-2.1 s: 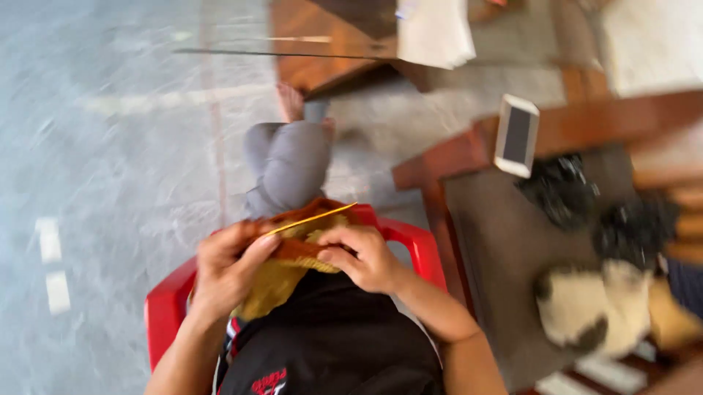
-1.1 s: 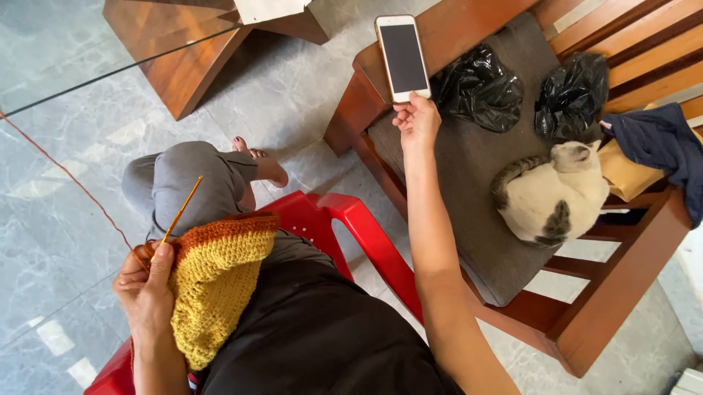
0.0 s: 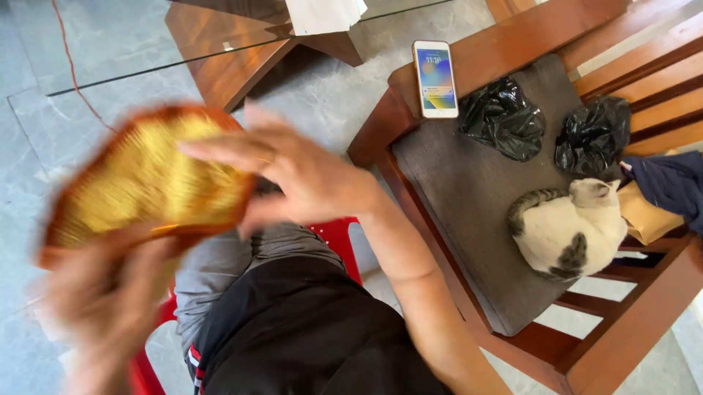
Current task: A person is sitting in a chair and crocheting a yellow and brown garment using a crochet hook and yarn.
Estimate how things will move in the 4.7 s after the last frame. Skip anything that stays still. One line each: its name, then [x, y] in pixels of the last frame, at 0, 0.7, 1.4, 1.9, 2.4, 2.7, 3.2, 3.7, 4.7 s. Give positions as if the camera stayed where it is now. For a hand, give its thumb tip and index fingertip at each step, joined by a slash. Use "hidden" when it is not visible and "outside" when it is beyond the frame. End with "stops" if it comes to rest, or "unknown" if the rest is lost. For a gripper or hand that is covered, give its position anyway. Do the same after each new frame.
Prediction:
yellow and brown crocheted garment: [148, 181] [208, 217] [159, 245] [138, 260] [147, 252] [135, 258] [143, 248] [147, 247] [156, 264]
gold crochet hook: [170, 227] [272, 230] [244, 242] [249, 223] [259, 212] [239, 243] [240, 260] [246, 217] [251, 216]
left hand: [174, 233]/[165, 223] [245, 242]/[195, 193] [222, 266]/[175, 213] [204, 279]/[164, 221] [207, 275]/[188, 231] [204, 269]/[182, 232] [207, 266]/[182, 222] [218, 272]/[200, 243] [213, 272]/[145, 224]
right hand: [235, 245]/[188, 147] [261, 236]/[253, 228] [239, 244]/[237, 242] [254, 217]/[252, 218] [266, 202]/[263, 206] [226, 239]/[229, 253] [240, 269]/[245, 271] [252, 214]/[251, 215] [257, 204]/[259, 207]

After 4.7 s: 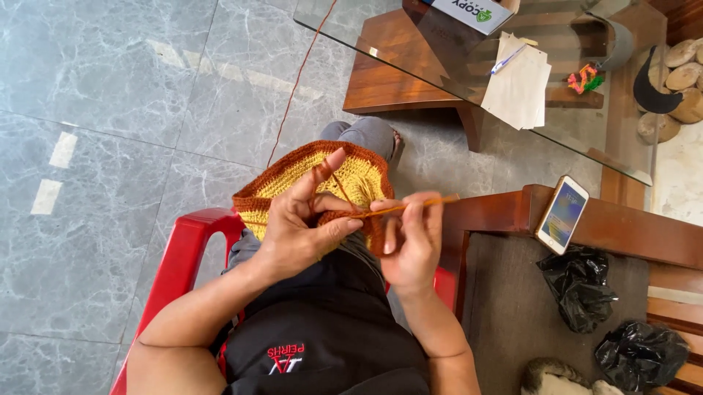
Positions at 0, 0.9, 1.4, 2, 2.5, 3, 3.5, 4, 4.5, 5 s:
yellow and brown crocheted garment: [319, 189] [323, 187] [338, 204] [337, 193] [334, 199] [324, 194] [337, 216] [339, 200] [332, 211] [329, 206]
gold crochet hook: [402, 207] [419, 232] [414, 212] [397, 248] [417, 249] [419, 225] [426, 217] [415, 246] [407, 207] [413, 220]
left hand: [361, 227]/[344, 158] [345, 229]/[351, 187] [327, 197]/[329, 186] [362, 235]/[319, 157] [346, 249]/[355, 173] [347, 245]/[365, 184] [331, 195]/[328, 199] [359, 235]/[348, 148] [355, 236]/[362, 168] [346, 229]/[355, 180]
right hand: [417, 203]/[412, 205] [429, 234]/[424, 230] [424, 207]/[420, 206] [390, 246]/[377, 248] [417, 255]/[411, 252] [429, 223]/[425, 220] [433, 217]/[434, 218] [404, 222]/[413, 230] [411, 204]/[419, 205] [417, 216]/[425, 215]

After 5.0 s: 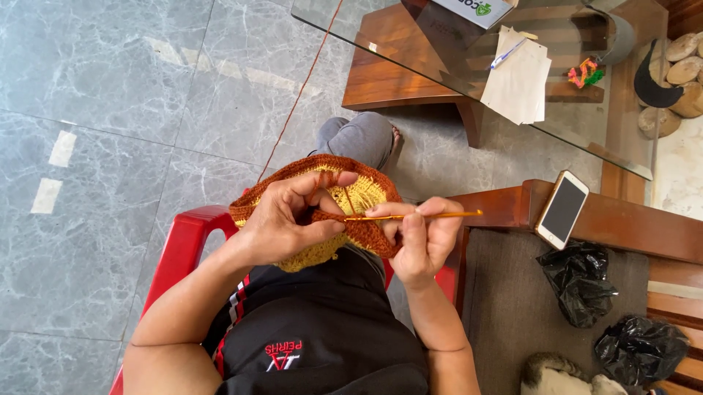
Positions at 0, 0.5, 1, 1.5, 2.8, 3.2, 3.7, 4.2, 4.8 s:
yellow and brown crocheted garment: [327, 203] [332, 206] [339, 196] [339, 212] [330, 212] [337, 211] stops
gold crochet hook: [412, 216] [356, 231] [401, 256] [402, 206] [421, 243] [419, 218] [390, 232] [394, 226] [409, 214]
left hand: [345, 226]/[353, 177] [347, 218]/[341, 159] [340, 217]/[339, 186] [344, 232]/[349, 206] [342, 233]/[336, 147] [345, 229]/[342, 155] [359, 231]/[342, 161] [358, 225]/[331, 148] [345, 234]/[330, 147]
right hand: [416, 213]/[424, 212] [349, 229]/[351, 235] [390, 253]/[395, 256] [411, 201]/[415, 199] [431, 248]/[427, 246] [434, 219]/[435, 217] [394, 234]/[394, 237] [395, 230]/[401, 229] [423, 216]/[427, 211]

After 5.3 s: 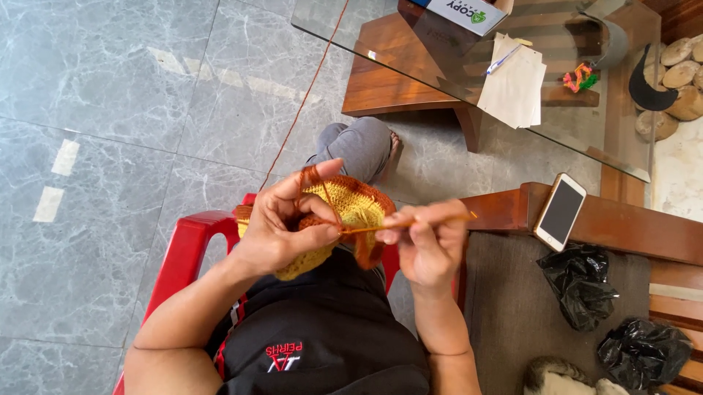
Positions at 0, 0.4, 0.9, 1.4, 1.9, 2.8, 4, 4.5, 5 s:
yellow and brown crocheted garment: [335, 217] [335, 212] [336, 218] [331, 225] [333, 230] [333, 223] [331, 248] [328, 223] [324, 233]
gold crochet hook: [409, 224] [394, 222] [374, 230] [411, 230] [397, 214] [375, 207] [399, 208] [386, 253] [399, 250]
left hand: [339, 236]/[335, 165] [355, 227]/[332, 158] [345, 230]/[348, 176] [330, 231]/[338, 204] [322, 205]/[327, 200] [353, 233]/[326, 141] [342, 233]/[336, 157] [335, 212]/[322, 151] [337, 222]/[329, 156]
right hand: [418, 225]/[422, 221] [397, 223]/[402, 224] [381, 236]/[377, 239] [426, 232]/[424, 228] [408, 210]/[412, 208] [378, 221]/[387, 225] [414, 202]/[418, 202] [368, 243]/[364, 255] [396, 251]/[388, 248]

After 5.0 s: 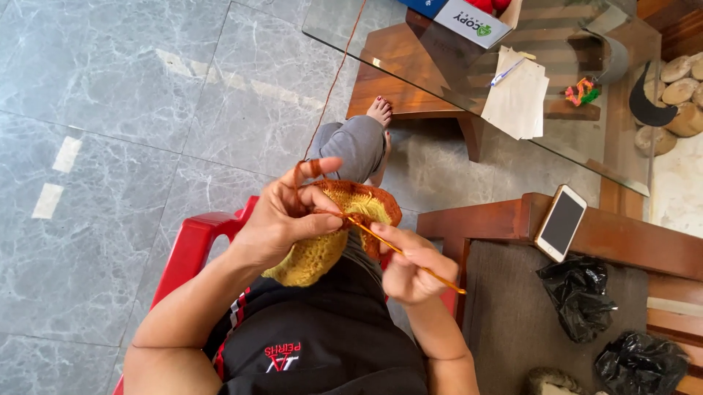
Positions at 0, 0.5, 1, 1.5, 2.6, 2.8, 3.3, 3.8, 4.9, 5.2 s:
yellow and brown crocheted garment: [330, 236] [335, 231] [326, 238] [330, 236] [330, 240] [332, 241] [327, 244] [326, 249] stops
gold crochet hook: [404, 255] [395, 243] [354, 226] [386, 229] [352, 220] [398, 245] [420, 241] [417, 252] [392, 228] [406, 227]
left hand: [343, 226]/[336, 161] [356, 238]/[342, 162] [349, 229]/[344, 161] [361, 245]/[361, 180] [351, 238]/[320, 144] [342, 234]/[316, 139] [352, 264]/[349, 160] [339, 249]/[366, 188] [351, 256]/[358, 167] [338, 240]/[351, 170]
right hand: [401, 256]/[393, 252] [389, 245]/[391, 244] [361, 244]/[358, 244] [392, 228]/[394, 227] [368, 241]/[367, 239] [398, 247]/[408, 242] [430, 243]/[429, 240] [424, 255]/[423, 250] [400, 224]/[402, 224] [418, 223]/[417, 222]

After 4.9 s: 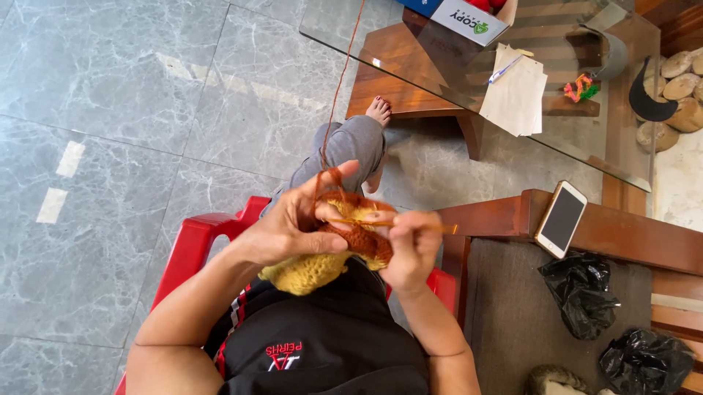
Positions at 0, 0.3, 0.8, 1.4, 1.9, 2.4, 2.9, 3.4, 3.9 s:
gold crochet hook: [390, 225] [404, 223] [367, 267] [406, 256] [382, 249] [367, 237] [387, 238] [407, 254] [419, 249]
left hand: [349, 253]/[355, 164] [336, 237]/[348, 167] [337, 223]/[332, 159] [337, 230]/[335, 162] [357, 237]/[338, 157] [349, 244]/[335, 160] [353, 240]/[338, 162] [337, 237]/[349, 170] [339, 248]/[357, 204]
right hand: [398, 221]/[400, 221] [415, 219]/[414, 218] [366, 267]/[360, 261] [410, 254]/[411, 255] [381, 251]/[369, 239] [366, 251]/[362, 245] [382, 242]/[385, 245] [412, 260]/[409, 257] [427, 251]/[427, 247]

